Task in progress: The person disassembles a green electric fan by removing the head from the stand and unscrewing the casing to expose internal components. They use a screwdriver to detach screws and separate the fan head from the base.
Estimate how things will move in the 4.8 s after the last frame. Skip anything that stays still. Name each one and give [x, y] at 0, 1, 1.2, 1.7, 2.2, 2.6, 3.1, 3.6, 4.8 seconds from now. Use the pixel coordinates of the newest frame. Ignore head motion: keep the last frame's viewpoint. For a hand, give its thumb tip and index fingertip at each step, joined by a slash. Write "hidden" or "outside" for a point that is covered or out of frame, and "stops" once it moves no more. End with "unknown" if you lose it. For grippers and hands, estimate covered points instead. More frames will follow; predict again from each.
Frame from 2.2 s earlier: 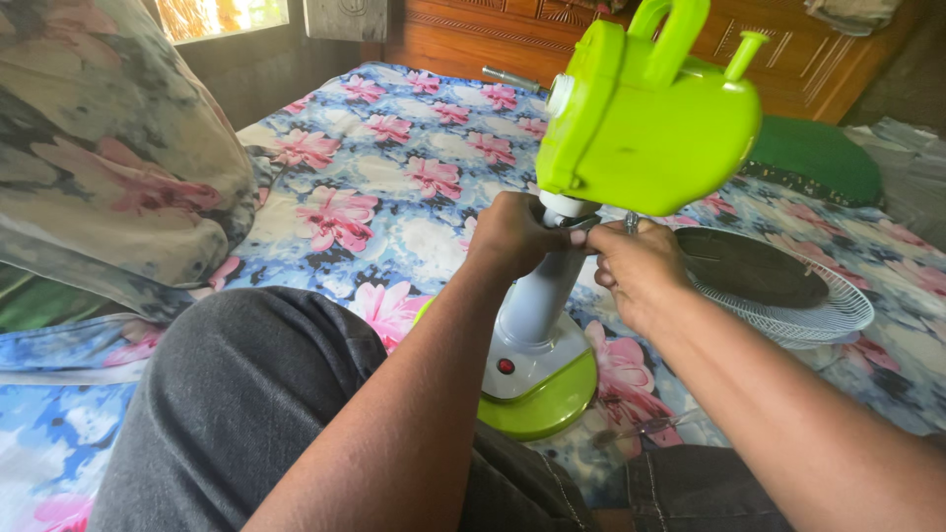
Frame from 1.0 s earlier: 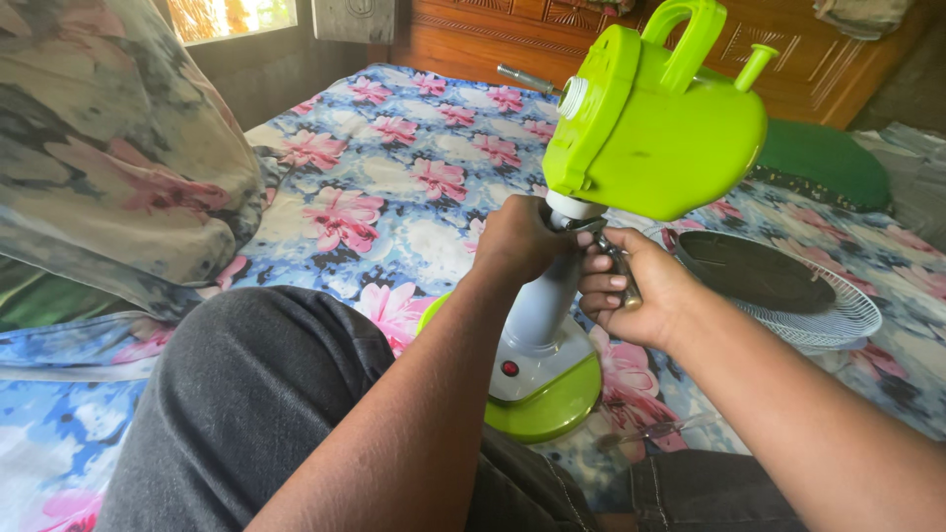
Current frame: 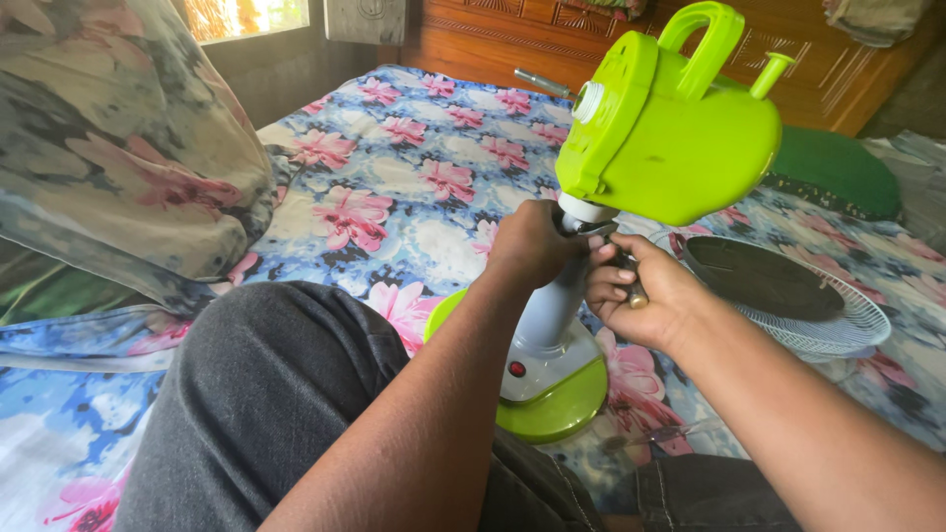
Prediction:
grey fan stand with green base: [542, 350] [531, 348] [532, 346] [527, 346] [533, 349] [523, 333] stops
slim screwdriver: [631, 276] [629, 277] [628, 275] [631, 275] [625, 249] [665, 309] [679, 311] [657, 282] [685, 302]
left hand: [597, 248]/[570, 235] [599, 244]/[570, 230] [599, 244]/[572, 229] [599, 248]/[570, 229] [597, 243]/[568, 228] [566, 235]/[533, 229] [599, 232]/[616, 239] [601, 241]/[613, 241] [605, 251]/[623, 246]
right hand: [611, 238]/[602, 245] [606, 245]/[601, 243] [607, 238]/[604, 246] [604, 250]/[604, 245] [607, 241]/[606, 263] [648, 287]/[637, 296] [675, 297]/[651, 309] [669, 302]/[660, 299] [676, 286]/[640, 288]

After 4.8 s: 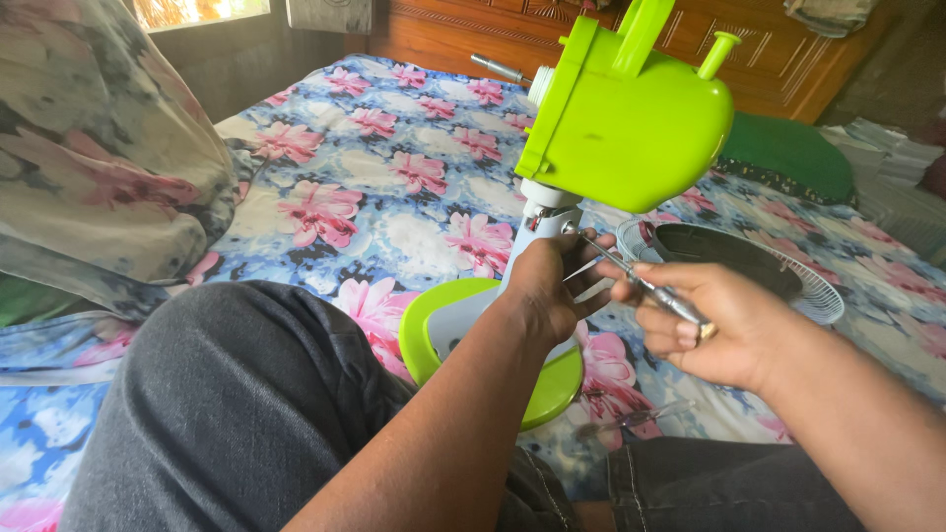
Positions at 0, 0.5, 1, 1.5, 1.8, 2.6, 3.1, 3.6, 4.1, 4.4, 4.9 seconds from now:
grey fan stand with green base: [482, 328] [482, 328] [482, 328] [482, 328] [482, 328] [482, 328] [482, 328] [482, 328] [482, 328] [482, 328] [541, 333]
slim screwdriver: [650, 290] [650, 287] [645, 296] [629, 271] [651, 285] [649, 300] [683, 373] [666, 379] [668, 341] [659, 363] [695, 386]
small metal bolt: [573, 231] hidden hidden hidden hidden hidden [608, 300] [618, 348] [639, 375] stops
left hand: [572, 240]/[589, 236] [570, 230]/[583, 231] [573, 220]/[590, 228] [580, 222]/[598, 236] [582, 223]/[590, 246] [580, 227]/[592, 234] [625, 321]/[620, 339] [640, 370]/[616, 375] [574, 354]/[544, 356] [536, 288]/[497, 285] [586, 239]/[558, 210]
right hand: [641, 275]/[607, 277] [643, 261]/[597, 269] [631, 269]/[614, 275] [618, 283]/[600, 246] [643, 264]/[615, 276] [630, 269]/[611, 282] [651, 334]/[649, 345] [643, 346]/[635, 356] [664, 358]/[669, 372] [675, 379]/[677, 370] [652, 237]/[647, 197]

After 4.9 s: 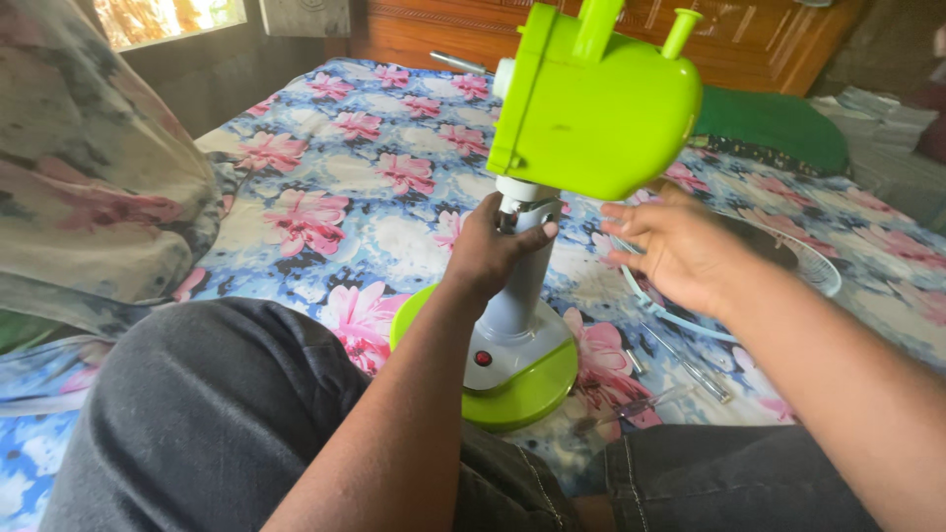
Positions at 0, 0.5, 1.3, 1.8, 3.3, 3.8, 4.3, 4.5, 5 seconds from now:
green fan motor head: [596, 109] [591, 111] [628, 98] [749, 2] [907, 177] [865, 222] [805, 228] [798, 233] [793, 244]
grey fan stand with green base: [506, 331] [478, 333] [464, 338] [475, 341] [554, 319] [413, 173] [354, 182] [378, 216] [410, 233]
left hand: [556, 230]/[528, 201] [545, 222]/[519, 189] [554, 227]/[522, 187] [553, 228]/[522, 187] [542, 250]/[494, 233] [340, 96]/[304, 127] [327, 118]/[272, 115] [369, 151]/[325, 142] [482, 346]/[452, 333]
right hand: [622, 222]/[616, 182] [674, 68]/[624, 82] [717, 75]/[649, 83] outside [945, 207]/[886, 176] [944, 254]/[855, 214] [867, 251]/[796, 224] [851, 247]/[790, 223] [846, 260]/[780, 238]

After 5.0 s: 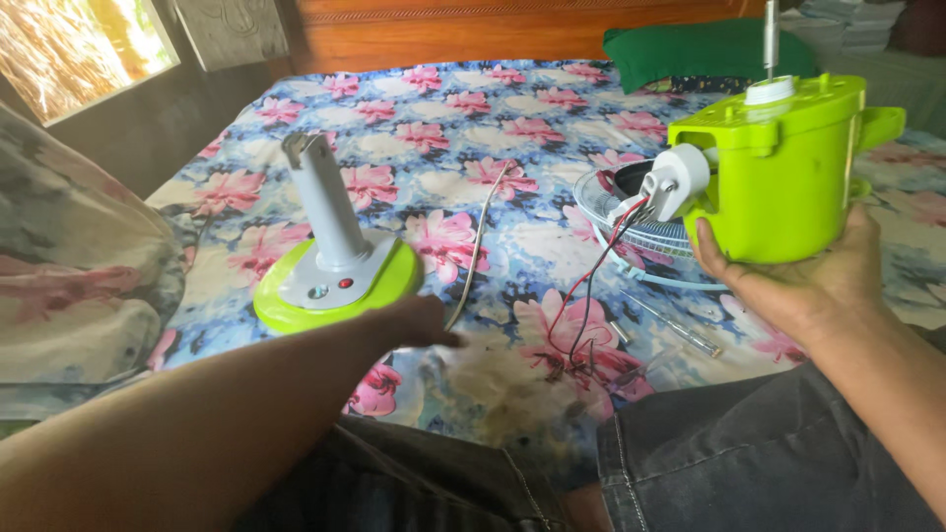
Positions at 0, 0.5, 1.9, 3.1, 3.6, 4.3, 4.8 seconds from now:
green fan motor head: [769, 174] [765, 174] [621, 234] [562, 276] [533, 274] [505, 263] [507, 269]
white power cord: [476, 251] [427, 197] [422, 212] stops
left hand: [455, 339]/[423, 330] [365, 245]/[351, 236] [545, 261]/[507, 243] [507, 226]/[520, 259] [484, 243]/[487, 260] [444, 254]/[445, 270] [451, 236]/[446, 266]
right hand: [829, 185]/[753, 170] [832, 192]/[746, 182] [709, 220]/[635, 245] [638, 242]/[578, 284] [598, 239]/[557, 287] [672, 308]/[669, 304] [677, 339]/[680, 336]

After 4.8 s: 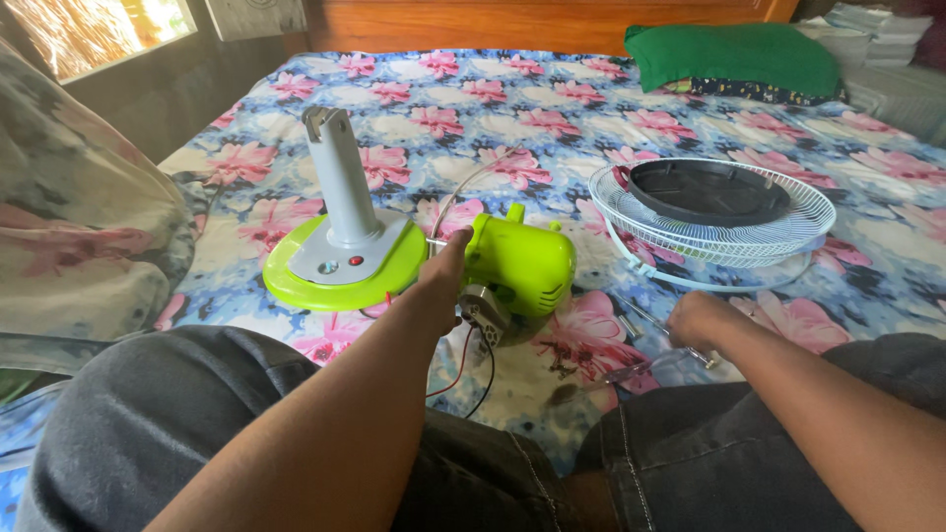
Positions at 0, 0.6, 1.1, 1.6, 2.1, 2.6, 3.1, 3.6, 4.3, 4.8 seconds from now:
green fan motor head: [519, 266] [528, 270] [536, 287] stops
slim screwdriver: [673, 334] [583, 259] [551, 291] [547, 289] [552, 292] [548, 293] [539, 292] [556, 303] [558, 297] [556, 294]
left hand: [468, 232]/[462, 262] [500, 259]/[484, 272] [499, 283]/[489, 275] [495, 281]/[479, 276] [488, 284]/[476, 274] [491, 283]/[478, 273] [491, 285]/[476, 275] [494, 282]/[475, 270] [495, 280]/[494, 255] [492, 269]/[501, 267]
right hand: [681, 343]/[685, 340] [600, 277]/[593, 274] [563, 298]/[568, 312] [563, 293]/[558, 311] [557, 305]/[568, 290] [542, 301]/[541, 299] [550, 302]/[536, 284] [545, 289]/[521, 295] [553, 279]/[555, 284] [584, 286]/[556, 310]

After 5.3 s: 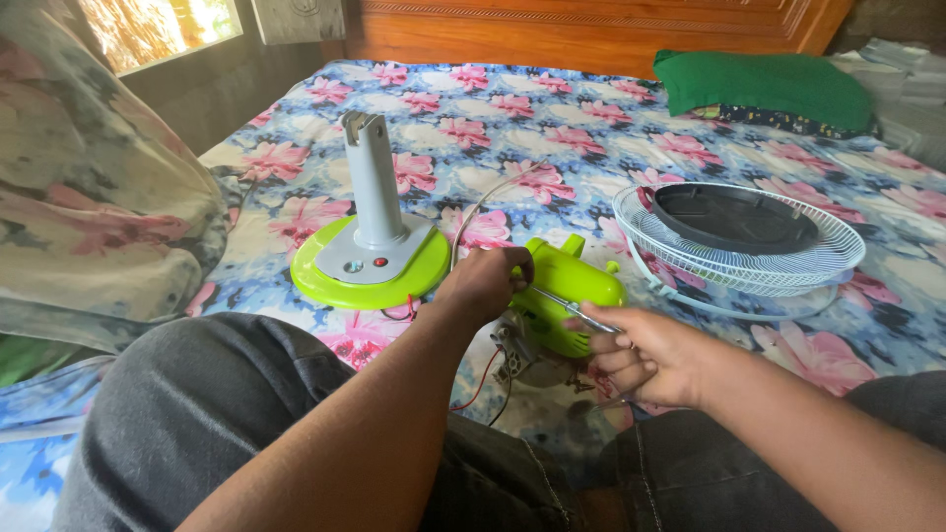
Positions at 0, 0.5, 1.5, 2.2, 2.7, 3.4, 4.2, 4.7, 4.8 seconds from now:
slim screwdriver: [579, 313] [578, 304] [566, 303] [567, 302] [564, 304] [565, 304] [564, 301] [583, 315] [581, 318]
right hand: [592, 312]/[577, 329] [583, 314]/[583, 315] [577, 314]/[570, 321] [574, 313]/[579, 327] [566, 310]/[577, 308] [572, 321]/[581, 334] [574, 310]/[573, 304] [607, 310]/[576, 327] [599, 315]/[572, 330]

